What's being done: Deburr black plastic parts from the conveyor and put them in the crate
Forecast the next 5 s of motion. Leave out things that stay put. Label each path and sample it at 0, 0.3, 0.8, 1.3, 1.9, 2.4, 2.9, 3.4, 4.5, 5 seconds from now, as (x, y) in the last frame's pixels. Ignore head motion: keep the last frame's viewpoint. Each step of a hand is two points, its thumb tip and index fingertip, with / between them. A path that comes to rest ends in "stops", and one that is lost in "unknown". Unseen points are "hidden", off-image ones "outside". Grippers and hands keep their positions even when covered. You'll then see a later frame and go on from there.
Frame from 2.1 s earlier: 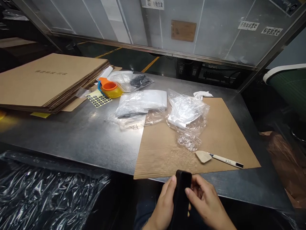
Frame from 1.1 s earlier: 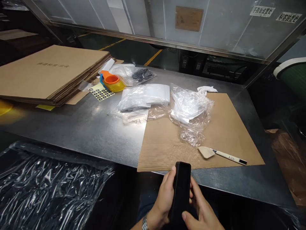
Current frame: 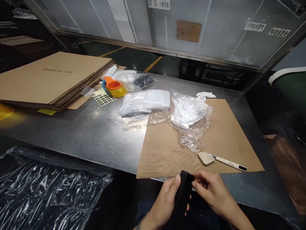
black plastic housing: (181, 200) (180, 196) (174, 187) (175, 184) (175, 182) (177, 155) (178, 153) (178, 162) (186, 173) (183, 179)
small clear plastic bag: hidden hidden hidden hidden hidden hidden (190, 136) (190, 136) (166, 150) (171, 152)
left hand: (181, 173)/(188, 187) (178, 169)/(186, 180) (173, 164)/(189, 191) (175, 160)/(186, 174) (174, 158)/(187, 173) (174, 143)/(172, 138) (172, 142)/(170, 135) (191, 128)/(192, 135) (159, 156)/(163, 151) (168, 167)/(173, 162)
right hand: (193, 182)/(191, 186) (194, 174)/(194, 185) (190, 165)/(189, 173) (187, 167)/(183, 167) (190, 163)/(186, 168) (195, 131)/(193, 131) (189, 132)/(192, 135) (190, 132)/(194, 137) (194, 178)/(191, 184) (191, 185)/(191, 189)

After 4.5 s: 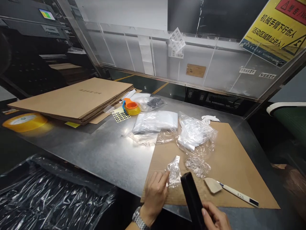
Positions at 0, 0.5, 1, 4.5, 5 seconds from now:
black plastic housing: (193, 200) (190, 209) (191, 199) hidden hidden
black plastic housing: hidden hidden hidden (206, 186) (185, 215)
small clear plastic bag: (174, 172) (178, 174) (184, 181) hidden hidden
left hand: (167, 177)/(171, 172) (175, 191)/(180, 186) (185, 202)/(189, 193) unknown
right hand: (201, 206)/(198, 214) (198, 216)/(198, 223) (197, 205)/(194, 206) (232, 197)/(225, 185) (210, 188)/(208, 182)

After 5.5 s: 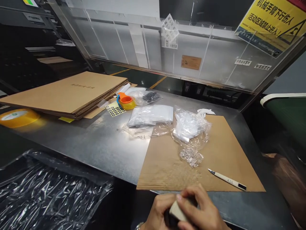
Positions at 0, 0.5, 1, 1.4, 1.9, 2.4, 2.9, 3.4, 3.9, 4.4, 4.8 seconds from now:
black plastic housing: (179, 207) (184, 217) (173, 209) (175, 201) (168, 193) (177, 200) (172, 194) (163, 195) (178, 199) (183, 211) (183, 210)
beige sanding pad: (179, 211) (176, 221) (204, 175) (202, 179) (178, 208) (177, 196) (171, 220) (191, 195) (204, 171) stops
right hand: (184, 227)/(175, 200) (186, 215)/(178, 204) (202, 177)/(202, 170) (201, 182)/(200, 173) (181, 219)/(178, 196) (185, 207)/(179, 187) (170, 222)/(168, 212) (193, 202)/(190, 193) (194, 187)/(190, 183) (191, 206)/(185, 202) (190, 204)/(186, 202)

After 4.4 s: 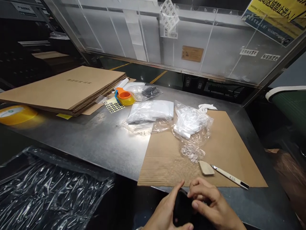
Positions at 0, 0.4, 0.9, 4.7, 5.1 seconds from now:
black plastic housing: (185, 209) (185, 208) (169, 193) (151, 180) (154, 183)
cream-handled deburring knife: (230, 177) (230, 177) (226, 175) (181, 205) (184, 204)
left hand: (188, 229)/(183, 182) (191, 227)/(185, 181) (165, 172)/(169, 165) (132, 178)/(140, 163) (135, 180)/(143, 163)
right hand: (193, 204)/(187, 200) (192, 202)/(188, 200) (222, 171)/(223, 167) (187, 209)/(180, 193) unknown

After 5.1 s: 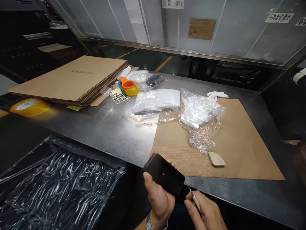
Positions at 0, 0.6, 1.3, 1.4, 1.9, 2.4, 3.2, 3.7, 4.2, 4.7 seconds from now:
black plastic housing: (164, 174) (165, 174) (168, 177) (168, 177) (170, 176) (172, 175) (173, 175) stops
cream-handled deburring knife: (196, 197) (200, 196) (202, 201) (202, 201) (204, 200) (203, 201) (196, 214) (202, 202) (201, 204) (201, 204)
left hand: (143, 171)/(152, 154) (145, 166)/(155, 153) (150, 166)/(160, 153) (151, 165)/(160, 152) (155, 162)/(163, 151) (159, 160)/(166, 151) unknown

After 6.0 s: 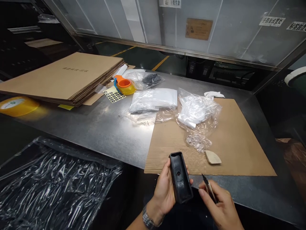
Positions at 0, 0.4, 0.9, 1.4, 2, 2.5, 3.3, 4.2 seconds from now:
black plastic housing: (181, 178) (186, 185) (191, 201) (192, 203) (193, 200) (186, 189) (181, 181) (179, 184)
cream-handled deburring knife: (210, 192) (196, 203) (200, 189) (208, 179) (208, 168) (205, 192) (233, 162) (203, 218)
left hand: (172, 159)/(187, 166) (181, 164)/(196, 179) (186, 173)/(199, 194) (187, 176)/(204, 201) (187, 172)/(198, 176) (180, 163)/(196, 176) (174, 159)/(189, 167) (169, 162)/(185, 164)
right hand: (200, 191)/(198, 194) (182, 209)/(196, 213) (189, 189)/(196, 196) (197, 171)/(203, 184) (196, 170)/(197, 172) (192, 207)/(193, 171) (231, 161)/(232, 156) (194, 205)/(191, 199)

